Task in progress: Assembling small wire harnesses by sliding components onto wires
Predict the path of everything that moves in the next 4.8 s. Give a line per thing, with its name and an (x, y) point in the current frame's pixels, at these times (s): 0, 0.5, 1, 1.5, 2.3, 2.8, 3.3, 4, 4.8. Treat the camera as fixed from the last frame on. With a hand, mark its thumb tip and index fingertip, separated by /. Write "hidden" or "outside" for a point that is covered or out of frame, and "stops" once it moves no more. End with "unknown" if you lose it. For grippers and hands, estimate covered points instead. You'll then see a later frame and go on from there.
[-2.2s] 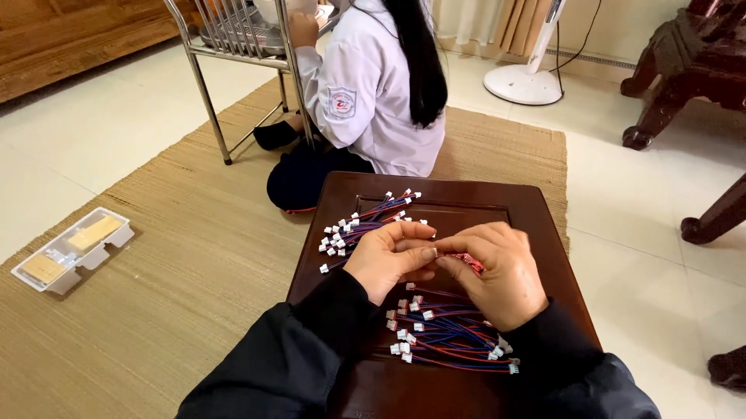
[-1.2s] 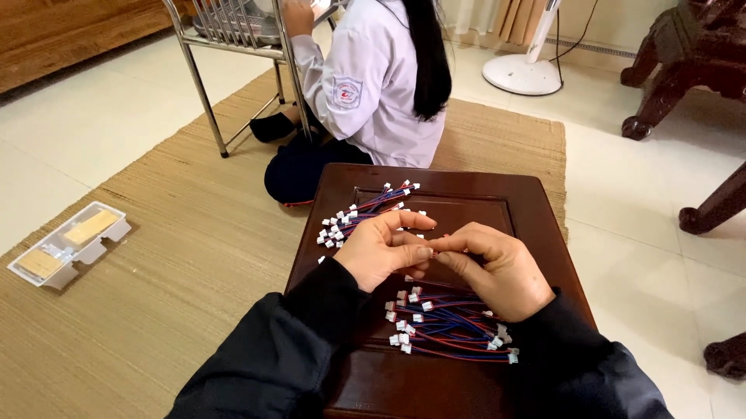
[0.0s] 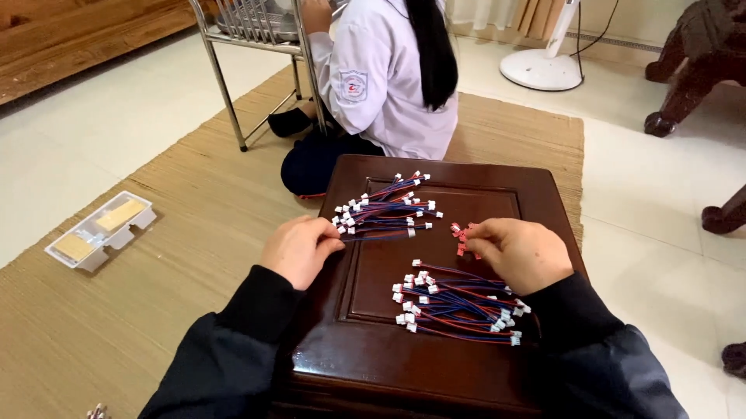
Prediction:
red and blue wire with white connectors: (378, 236) (452, 157) (460, 186) (469, 197) (471, 226) (471, 236) (473, 239) (474, 245) hidden
small red plastic clip: hidden hidden hidden hidden (449, 224) (444, 231) (445, 234) (444, 241) hidden
left hand: (338, 245)/(336, 240) (422, 190)/(418, 184) (428, 211)/(429, 207) (428, 217)/(432, 209) (432, 225)/(436, 210) (437, 228)/(442, 208) (437, 232)/(443, 205) (384, 217)/(389, 193) (355, 235)/(354, 228)
right hand: (472, 246)/(471, 241) (458, 259)/(463, 256) (454, 253)/(462, 253) (448, 255)/(458, 256) (456, 234)/(451, 219) (450, 240)/(444, 227) (453, 237)/(443, 227) (450, 248)/(443, 241) (478, 245)/(472, 240)

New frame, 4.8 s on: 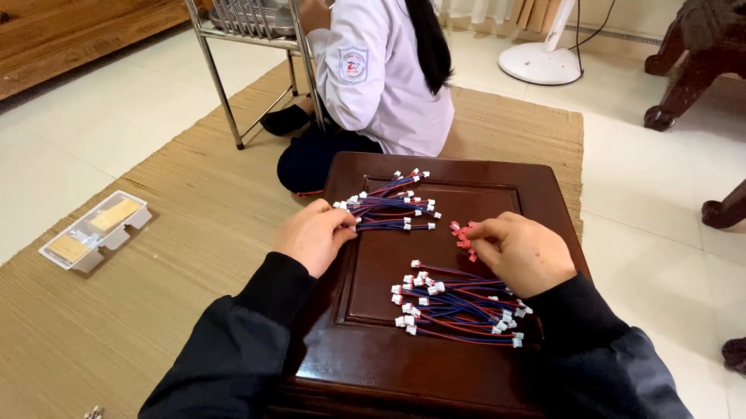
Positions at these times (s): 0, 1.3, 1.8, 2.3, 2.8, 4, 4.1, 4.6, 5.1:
red and blue wire with white connectors: (393, 227) (388, 226) (442, 207) (468, 226) (467, 238) (471, 245) (472, 245) (468, 243) (457, 276)
small red plastic clip: hidden hidden hidden (446, 227) (445, 236) (445, 246) (445, 246) (441, 240) hidden
left hand: (352, 235)/(352, 228) (346, 227)/(351, 225) (405, 214)/(407, 205) (433, 229)/(437, 211) (437, 234)/(440, 210) (441, 247)/(447, 212) (439, 248)/(444, 210) (435, 243)/(437, 208) (349, 241)/(352, 225)
right hand: (480, 245)/(474, 239) (470, 229)/(470, 232) (458, 233)/(450, 214) (454, 231)/(453, 220) (450, 245)/(450, 229) (449, 249)/(450, 242) (450, 247)/(451, 242) (454, 246)/(447, 239) (457, 250)/(449, 247)

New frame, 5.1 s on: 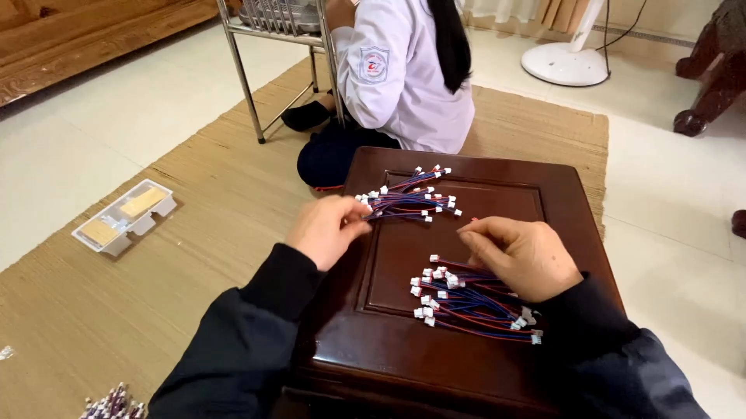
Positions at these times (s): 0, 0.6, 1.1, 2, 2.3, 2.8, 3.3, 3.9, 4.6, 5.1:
red and blue wire with white connectors: hidden (391, 214) (420, 185) (493, 204) (483, 211) (432, 153) (447, 172) (471, 214) (479, 221) (483, 225)
small red plastic clip: hidden hidden hidden hidden hidden (398, 243) (423, 231) (456, 214) stops
left hand: (364, 230)/(367, 215) (354, 230)/(349, 222) (367, 195)/(369, 183) (449, 212)/(453, 199) (441, 204)/(447, 195) (384, 157)/(385, 147) (406, 170)/(406, 159) (441, 203)/(445, 193) (451, 215)/(448, 195) (451, 216)/(451, 195)
right hand: (470, 242)/(462, 239) (497, 242)/(490, 234) (504, 264)/(501, 257) (482, 244)/(486, 242) (486, 236)/(488, 233) (408, 242)/(409, 235) (408, 249)/(417, 240) (460, 227)/(462, 207) (457, 230)/(459, 208) (458, 227)/(461, 214)

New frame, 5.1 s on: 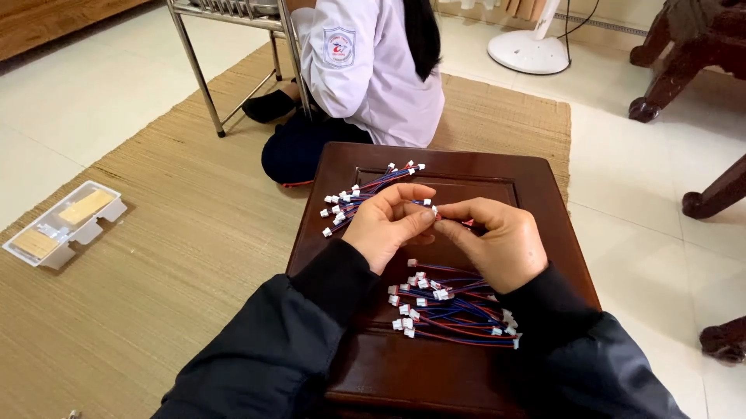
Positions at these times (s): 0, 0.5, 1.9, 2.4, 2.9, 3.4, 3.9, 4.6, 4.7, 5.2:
red and blue wire with white connectors: (463, 222) (470, 224) (455, 255) (446, 264) stops
red and blue wire with white connectors: hidden hidden hidden (391, 200) (396, 202) (401, 172) (449, 177) (451, 182) stops
small red plastic clip: (438, 216) (440, 223) (424, 250) hidden hidden hidden hidden hidden hidden hidden
left hand: (430, 215)/(430, 193) (434, 223)/(437, 194) (363, 180)/(365, 169) (354, 195)/(356, 183) (354, 196)/(354, 194) (374, 191)/(368, 187) (413, 186)/(417, 176) (411, 187)/(417, 178) stops
right hand: (439, 226)/(441, 213) (446, 228)/(444, 219) (426, 255)/(422, 248) (455, 222)/(453, 216) (472, 223)/(470, 217) (468, 228)/(459, 224) (473, 227)/(457, 222) (442, 228)/(443, 222) stops

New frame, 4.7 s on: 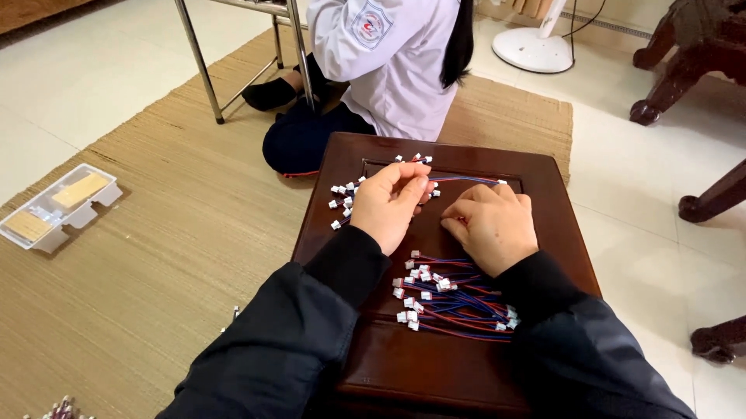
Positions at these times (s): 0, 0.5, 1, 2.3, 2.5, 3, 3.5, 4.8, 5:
red and blue wire with white connectors: (465, 179) (463, 183) (461, 183) (467, 198) (466, 198) (464, 175) (461, 177) (457, 191) (455, 192)
left hand: (423, 181)/(428, 172) (423, 186)/(429, 177) (421, 187)/(427, 178) (437, 197)/(440, 186) (437, 198)/(440, 187) (419, 178)/(421, 166) (418, 181)/(417, 170) (424, 184)/(429, 175) (427, 187)/(430, 177)
right hand: (449, 222)/(452, 219) (448, 225)/(454, 221) (461, 220)/(464, 220) (456, 209)/(465, 187) (453, 208)/(461, 186) (437, 219)/(436, 212) (430, 218)/(445, 221) (460, 201)/(452, 190) (460, 193)/(454, 187)

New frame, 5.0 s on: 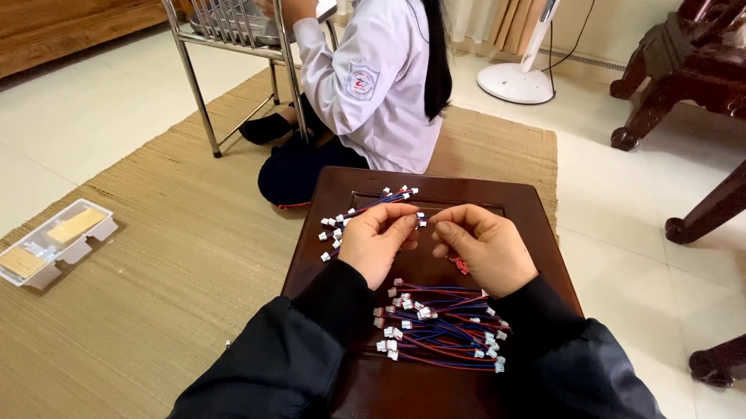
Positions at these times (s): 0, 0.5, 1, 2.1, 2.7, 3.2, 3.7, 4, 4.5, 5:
red and blue wire with white connectors: (438, 223) (445, 224) (439, 225) (454, 235) (453, 238) (456, 242) (453, 240) (438, 287) hidden hidden
small red plastic clip: hidden (428, 219) (428, 221) (426, 229) (424, 231) (425, 238) hidden hidden hidden hidden
left hand: (411, 220)/(414, 210) (415, 224)/(418, 213) (416, 225)/(419, 214) (420, 229)/(418, 208) (420, 226)/(416, 209) (422, 233)/(418, 211) (415, 226)/(412, 206) (353, 213)/(356, 205) (349, 224)/(349, 223) (356, 218)/(351, 213)
right hand: (442, 225)/(436, 219) (434, 233)/(431, 219) (436, 225)/(432, 218) (426, 236)/(428, 226) (424, 239)/(425, 230) (428, 245)/(426, 235) (424, 243)/(422, 231) (421, 277)/(421, 277) (452, 241)/(449, 238) (461, 253)/(448, 250)

